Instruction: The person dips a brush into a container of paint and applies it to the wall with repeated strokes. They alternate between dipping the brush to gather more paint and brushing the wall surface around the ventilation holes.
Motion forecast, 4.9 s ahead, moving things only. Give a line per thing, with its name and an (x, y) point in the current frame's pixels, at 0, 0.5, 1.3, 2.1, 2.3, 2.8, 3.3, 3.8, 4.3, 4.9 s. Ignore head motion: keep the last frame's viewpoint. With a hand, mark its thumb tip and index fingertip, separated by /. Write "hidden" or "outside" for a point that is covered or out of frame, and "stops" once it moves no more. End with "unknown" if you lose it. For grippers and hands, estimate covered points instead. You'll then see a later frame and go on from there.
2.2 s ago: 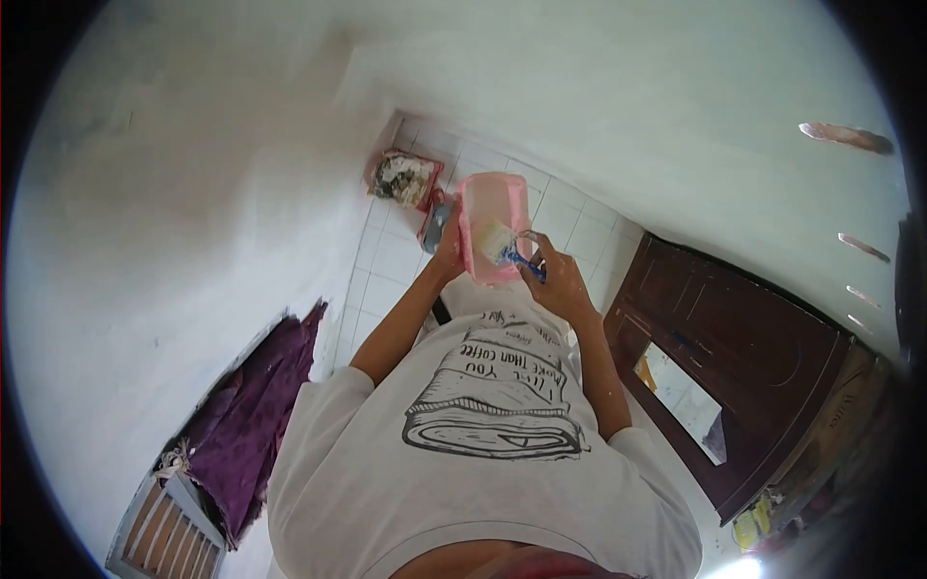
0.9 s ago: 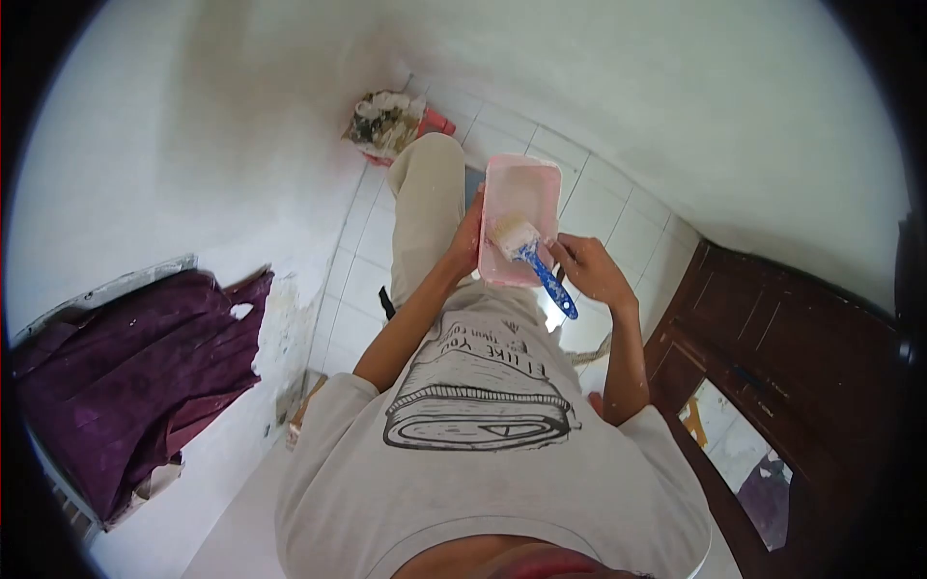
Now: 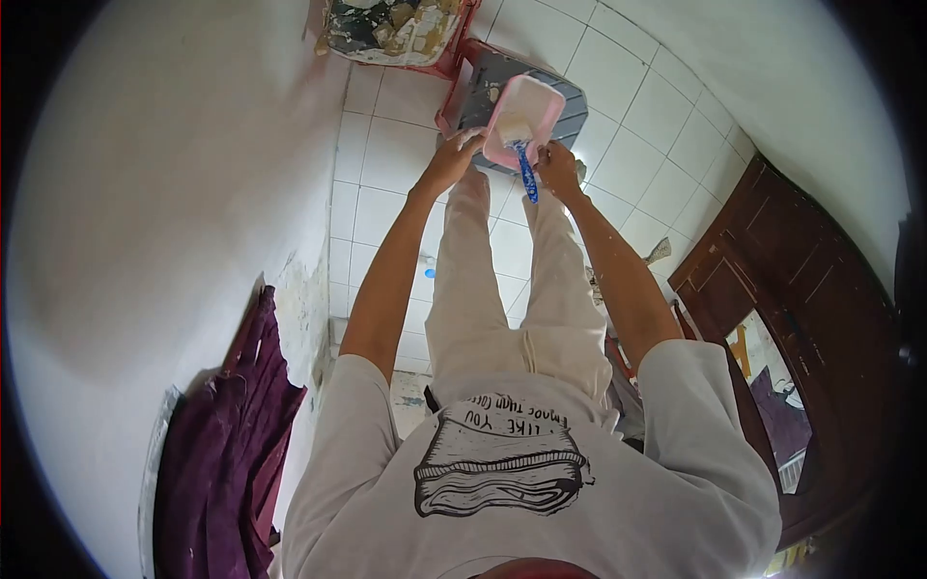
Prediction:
pink plastic paint container: (523, 123) (528, 117) (585, 160) (655, 203) (646, 202) (651, 214) (687, 254) (740, 324) (781, 321) (867, 332)
blue-handled paintbrush: (521, 153) (519, 142) (581, 190) (651, 226) (641, 224) (644, 231) (681, 272) (733, 341) (772, 341) (848, 365)
grey-topped plastic stool: (513, 110) (520, 112) (592, 164) (662, 203) (654, 201) (669, 226) stops
left hand: (484, 134)/(485, 131) (481, 108)/(458, 100) (566, 156)/(546, 145) (648, 191)/(623, 185) (640, 191)/(615, 181) (644, 208)/(629, 198) (692, 257)/(678, 241) (738, 338)/(733, 326) (785, 343)/(776, 318) (877, 358)/(870, 316)
right hand: (538, 148)/(538, 154) (580, 132)/(575, 138) (627, 187)/(626, 185) (680, 220)/(673, 218) (671, 216)/(665, 213) (669, 229)/(665, 227) (695, 271)/(692, 267) (747, 335)/(745, 329) (787, 333)/(787, 311) (867, 379)/(877, 348)

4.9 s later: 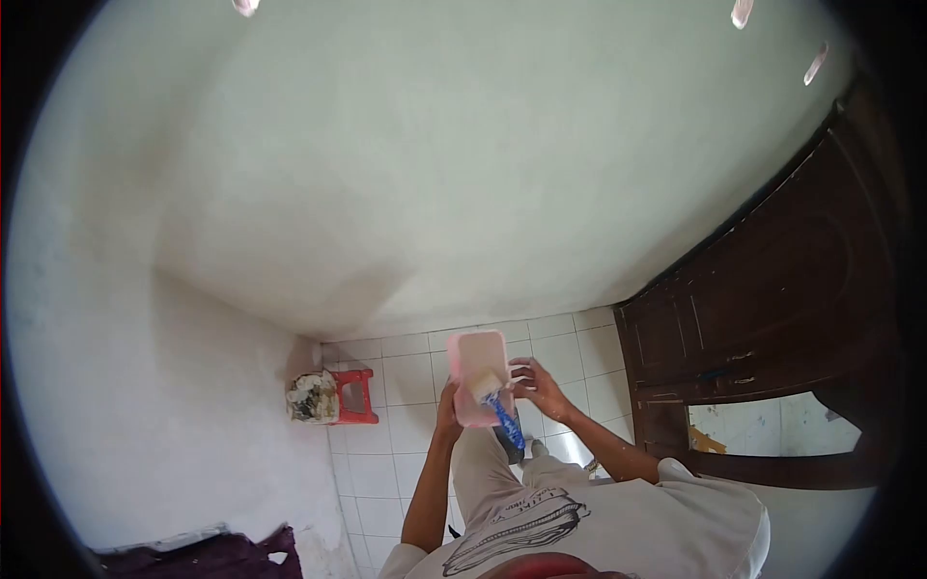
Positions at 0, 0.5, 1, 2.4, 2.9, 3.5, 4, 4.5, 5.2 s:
pink plastic paint container: (479, 376) (436, 402) (475, 309) (395, 359) (402, 384) (397, 375) (381, 392) (341, 419) (347, 416)
blue-handled paintbrush: (495, 404) (485, 432) (544, 338) (395, 361) (363, 389) (402, 383) (342, 414) (333, 462) (299, 416)
left hand: (458, 383)/(471, 370) (380, 389)/(428, 359) (380, 287)/(457, 256) (311, 321)/(375, 289) (309, 349)/(372, 321) (322, 335)/(385, 311) (278, 356)/(355, 322) (258, 391)/(322, 351) (257, 380)/(315, 349)
right hand: (511, 387)/(512, 363) (491, 405)/(486, 365) (621, 332)/(627, 308) (428, 386)/(412, 359) (408, 408)/(398, 376) (445, 400)/(423, 367) (400, 429)/(376, 389) (408, 481)/(375, 436) (383, 463)/(345, 439)

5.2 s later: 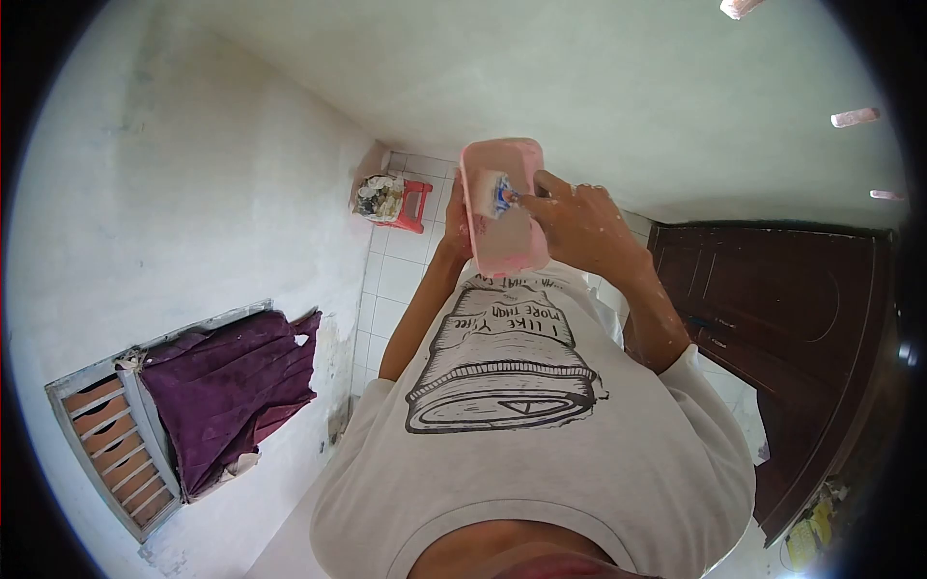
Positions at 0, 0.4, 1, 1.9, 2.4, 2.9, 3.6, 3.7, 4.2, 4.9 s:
pink plastic paint container: (504, 207) (508, 192) (491, 186) (499, 197) (494, 190) (512, 182) (512, 180) (508, 177) (508, 179) (499, 180)
blue-handled paintbrush: (505, 197) (514, 202) (529, 200) hidden outside (666, 36) (694, 31) (661, 71) hidden hidden
left hand: (448, 169)/(495, 161) (453, 166)/(501, 154) (437, 170)/(475, 149) (457, 181)/(492, 166) (460, 178)/(493, 161) (472, 168)/(507, 152) (475, 159)/(508, 144) (469, 163)/(500, 146) (464, 160)/(501, 145) (451, 166)/(487, 150)
right hand: (548, 231)/(530, 215) (545, 230)/(529, 208) (555, 223)/(548, 206) unknown

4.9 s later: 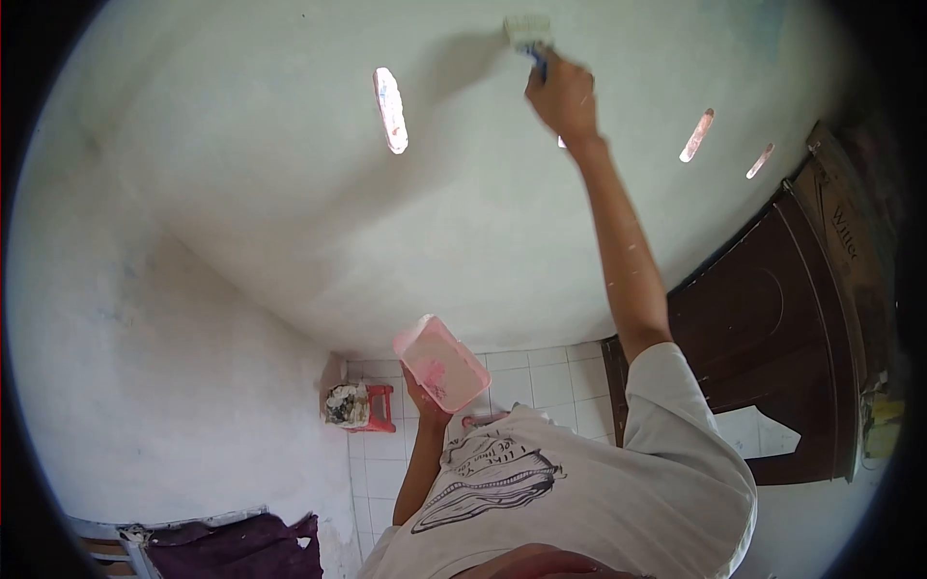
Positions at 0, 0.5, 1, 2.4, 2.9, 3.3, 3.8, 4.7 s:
pink plastic paint container: (442, 363) (437, 370) (428, 371) (443, 369) (443, 371) (442, 371) (454, 366) (490, 335)
blue-handled paintbrush: (535, 48) (528, 160) (513, 224) (534, 144) (591, 67) (526, 245) (554, 133) (539, 236)
left hand: (402, 363)/(426, 343) (401, 366)/(424, 347) (396, 372)/(417, 352) (408, 365)/(429, 345) (422, 373)/(426, 350) (435, 375)/(431, 352) (436, 367)/(441, 348) (454, 328)/(473, 313)
right hand: (541, 76)/(540, 53) (535, 170)/(534, 161) (520, 226)/(523, 209) (539, 170)/(539, 150) (581, 76)/(579, 58) (533, 247)/(531, 242) (563, 155)/(561, 145) (543, 235)/(541, 227)

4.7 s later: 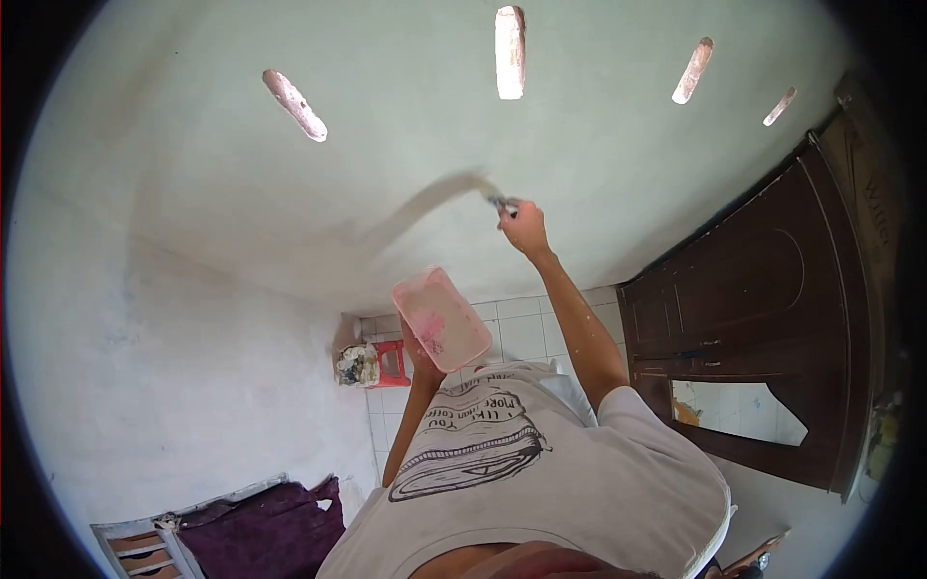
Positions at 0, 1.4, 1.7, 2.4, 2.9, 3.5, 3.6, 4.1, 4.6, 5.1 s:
pink plastic paint container: (442, 320) (461, 315) (457, 318) (427, 303) (427, 298) (427, 292) (425, 294) (412, 311) (418, 306) (414, 303)
blue-handled paintbrush: (500, 201) (529, 210) (548, 119) (525, 135) (537, 118) (522, 158) (517, 137) (511, 171) (515, 208) (508, 212)
left hand: (402, 317)/(424, 296) (427, 321)/(445, 297) (423, 319)/(442, 296) (389, 302)/(411, 280) unknown
right hand: (503, 201)/(502, 191) (533, 215)/(534, 205) (547, 147)/(546, 136) (530, 153)/(533, 142) (536, 142)/(538, 134) (521, 176)/(522, 163) (518, 168)/(518, 153) (513, 185)/(517, 175) (516, 216)/(514, 225) (506, 215)/(508, 223)

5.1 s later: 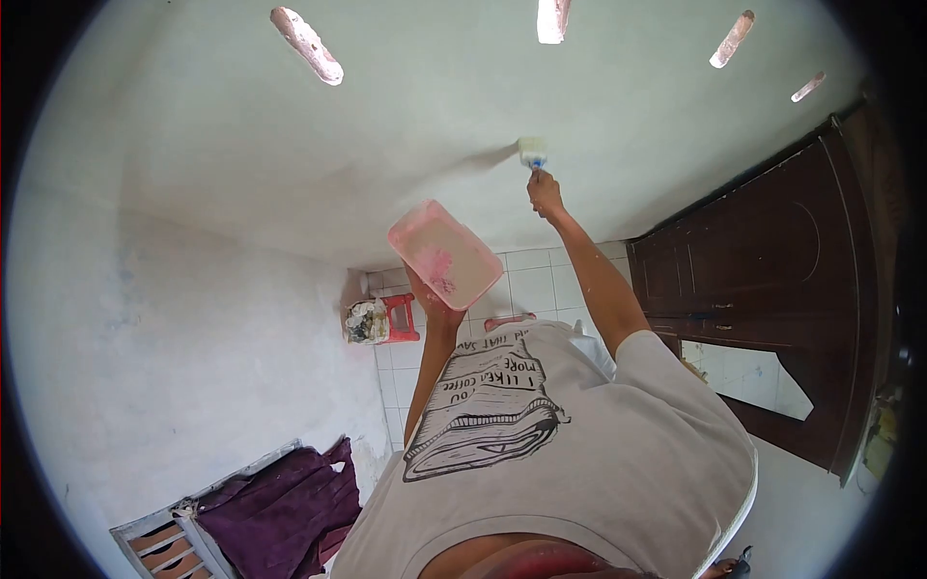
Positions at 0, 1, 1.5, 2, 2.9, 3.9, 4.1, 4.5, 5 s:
pink plastic paint container: (445, 255) (456, 264) (494, 259) (509, 263) (521, 277) (509, 269) stops
blue-handled paintbrush: (535, 161) (523, 225) (545, 262) (524, 282) (524, 251) (504, 259) (528, 236) (525, 237) (500, 253)
left hand: (414, 257)/(430, 236) (447, 254)/(490, 244) (449, 241)/(491, 227) (463, 242)/(504, 230) (483, 244)/(524, 239) (474, 239)/(509, 228) stops
right hand: (533, 164)/(534, 172) (540, 250)/(545, 242) (567, 277)/(569, 267) (547, 287)/(549, 284) (545, 258)/(545, 250) (531, 262)/(528, 257) (545, 246)/(540, 240) (546, 254)/(543, 249) (526, 256)/(522, 252)

